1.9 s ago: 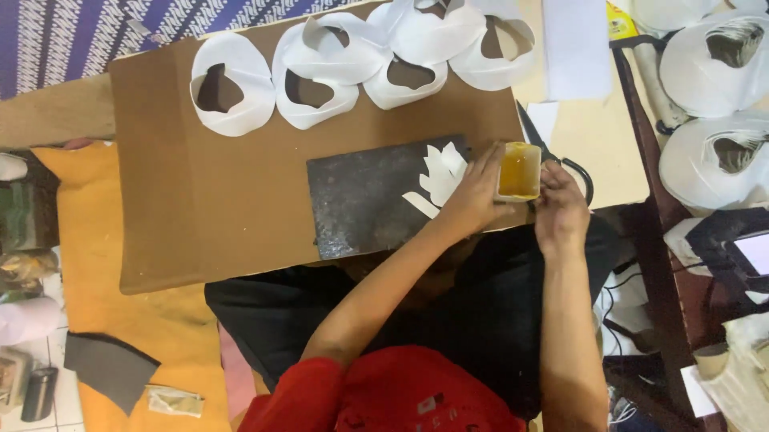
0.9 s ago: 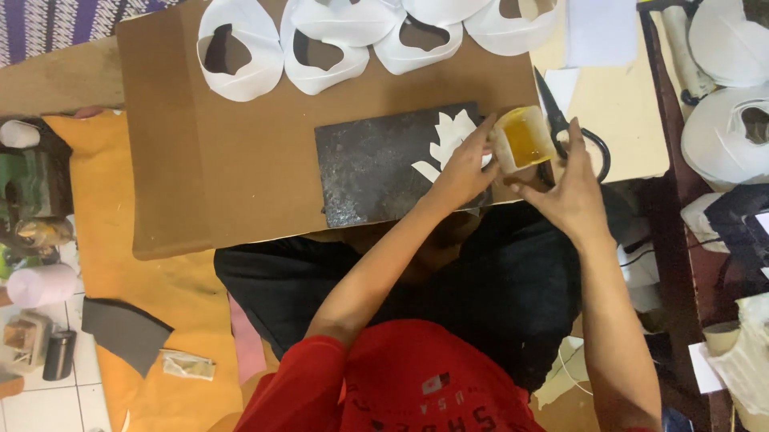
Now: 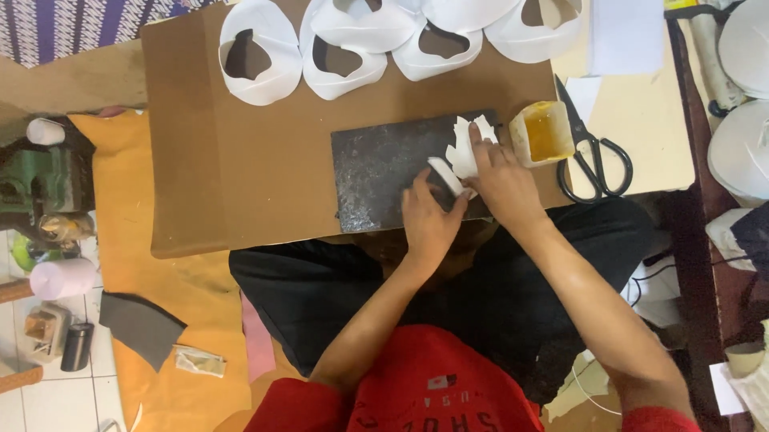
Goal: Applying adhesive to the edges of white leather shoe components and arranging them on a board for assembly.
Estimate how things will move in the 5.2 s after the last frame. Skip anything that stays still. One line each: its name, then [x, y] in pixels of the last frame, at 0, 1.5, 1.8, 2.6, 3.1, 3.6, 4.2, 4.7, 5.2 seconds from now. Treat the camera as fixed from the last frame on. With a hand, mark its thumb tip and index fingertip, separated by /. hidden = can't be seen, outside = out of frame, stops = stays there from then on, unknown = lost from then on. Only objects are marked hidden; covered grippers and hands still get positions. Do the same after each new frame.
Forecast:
stack of white leather cutouts: [465, 150] [465, 134] [471, 134] stops
white U-shaped leather piece: hidden hidden hidden [403, 144] [399, 174] [397, 168] [407, 172] stops
left hand: [466, 193]/[433, 169] [459, 140]/[442, 125] [487, 150]/[453, 142] [396, 161]/[389, 157] [398, 187]/[372, 181] [408, 194]/[410, 184] [412, 186]/[410, 164] [413, 185]/[411, 163] [408, 182]/[411, 166]
right hand: [468, 178]/[474, 128] [478, 164]/[477, 120] [511, 152]/[540, 132] [535, 165]/[555, 160] [547, 166]/[569, 153] [543, 166]/[564, 145] [453, 175]/[439, 159] [434, 160]/[412, 150] [439, 171]/[415, 164]

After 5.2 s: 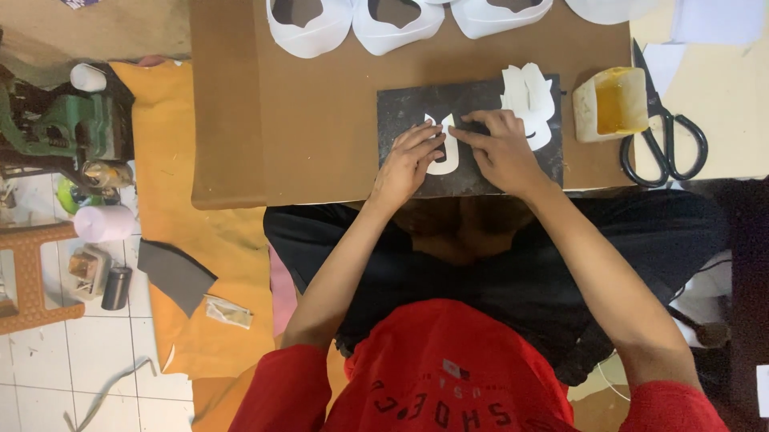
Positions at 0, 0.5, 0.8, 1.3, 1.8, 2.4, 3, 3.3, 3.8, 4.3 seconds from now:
left hand: [441, 154]/[447, 137] [444, 160]/[448, 137] [430, 151]/[444, 133] [428, 149]/[435, 134] [428, 152]/[434, 139] [424, 152]/[432, 139] [424, 152]/[431, 139] [425, 154]/[432, 143] [422, 157]/[426, 146] [407, 152]/[414, 140]
right hand: [477, 144]/[451, 134] [469, 184]/[455, 167] [456, 194]/[445, 175] [465, 181]/[454, 156] [437, 198]/[435, 172] [456, 195]/[446, 172] [463, 185]/[452, 162] [470, 154]/[453, 132] [552, 93]/[564, 64] [589, 105]/[601, 110]

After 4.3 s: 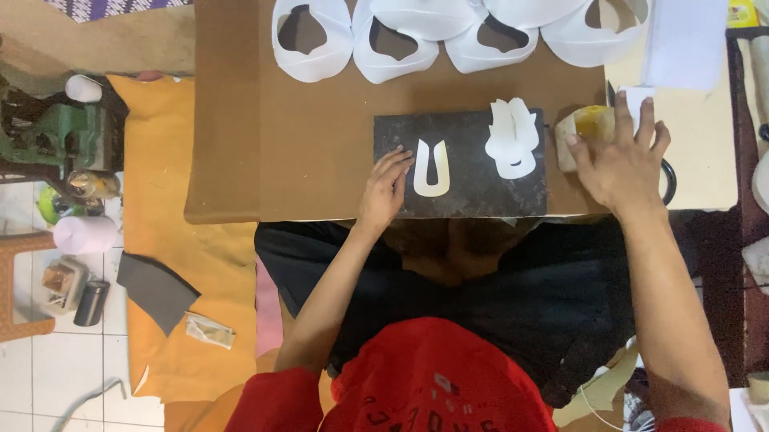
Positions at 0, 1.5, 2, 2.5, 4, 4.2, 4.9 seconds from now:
right hand: [575, 136]/[586, 141] [448, 152]/[430, 145] [449, 179]/[428, 172] [447, 170]/[429, 159] [453, 198]/[433, 186] [453, 202]/[438, 189] [450, 212]/[444, 193]

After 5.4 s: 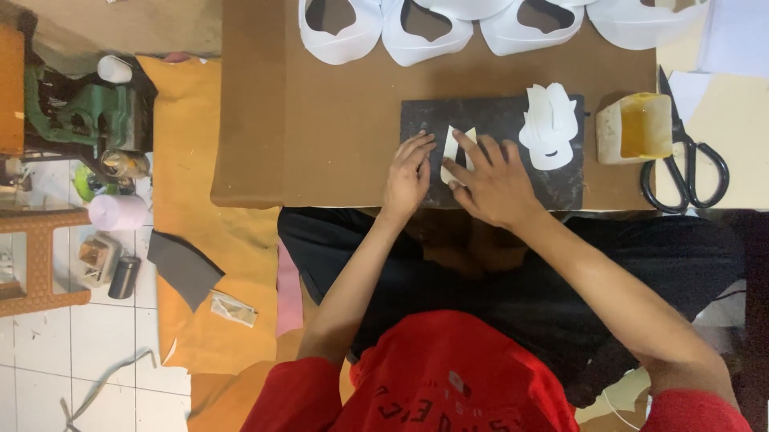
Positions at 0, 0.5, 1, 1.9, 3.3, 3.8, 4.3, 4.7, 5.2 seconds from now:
white U-shaped leather piece: [458, 155] [456, 156] [456, 156] [455, 156] [364, 115] [364, 116] [371, 120] [380, 117] [380, 117]
left hand: [424, 155]/[436, 143] [419, 155]/[429, 140] [411, 191]/[420, 185] [445, 194]/[445, 190] [361, 142]/[365, 145] [359, 146]/[365, 146] [365, 149]/[369, 150] [364, 157]/[367, 160] [515, 159]/[504, 149]
right hand: [450, 180]/[447, 161] [478, 129]/[472, 94] [496, 187]/[513, 149] [499, 188]/[512, 153] [496, 189]/[509, 157] [493, 189]/[507, 159] [494, 189]/[506, 161] [511, 195]/[527, 166] [612, 137]/[635, 125]

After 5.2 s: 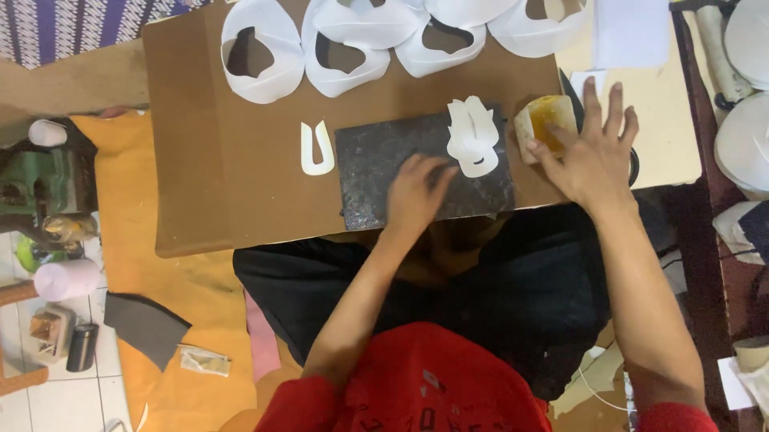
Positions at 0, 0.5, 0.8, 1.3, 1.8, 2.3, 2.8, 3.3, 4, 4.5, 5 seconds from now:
white U-shaped leather piece: hidden hidden [472, 123] [403, 168] [407, 162] stops
left hand: [452, 171]/[441, 164] [480, 151]/[482, 145] [463, 127]/[471, 112] [400, 204]/[407, 188] [411, 182]/[415, 155] [412, 178]/[415, 155] stops
right hand: [533, 140]/[553, 126] [553, 154]/[564, 151] [558, 160]/[571, 156] [563, 157]/[575, 150] [564, 161]/[584, 143] [529, 161]/[537, 157] [437, 153]/[416, 141] [441, 155]/[418, 146] [451, 191]/[425, 183] [443, 197]/[426, 183] [440, 205]/[426, 187]

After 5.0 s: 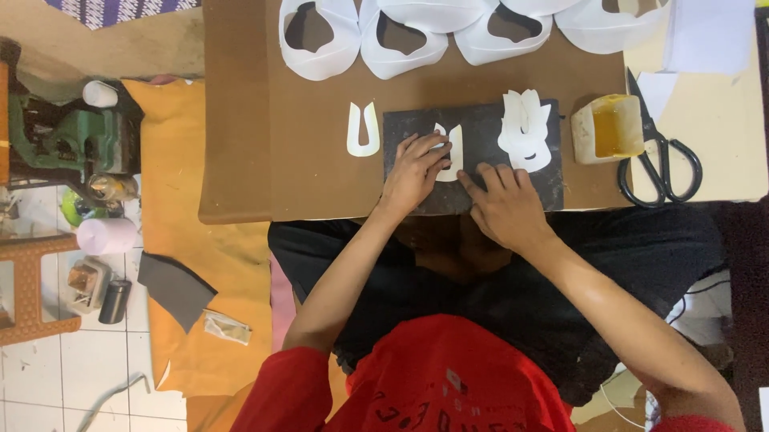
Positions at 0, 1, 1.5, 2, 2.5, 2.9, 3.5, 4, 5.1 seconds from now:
left hand: [448, 162]/[452, 146] [446, 160]/[452, 146] [447, 163]/[451, 148] [435, 156]/[440, 139] [429, 154]/[436, 131] [422, 157]/[424, 144] [427, 165]/[432, 149] [418, 158]/[423, 153] [415, 159]/[422, 155]
right hand: [476, 198]/[463, 178] [477, 163]/[463, 142] [489, 180]/[492, 174] [585, 136]/[601, 143] [617, 158]/[635, 156] [600, 153]/[622, 171] [461, 136]/[437, 125] [462, 149]/[437, 140] [459, 175]/[436, 169]

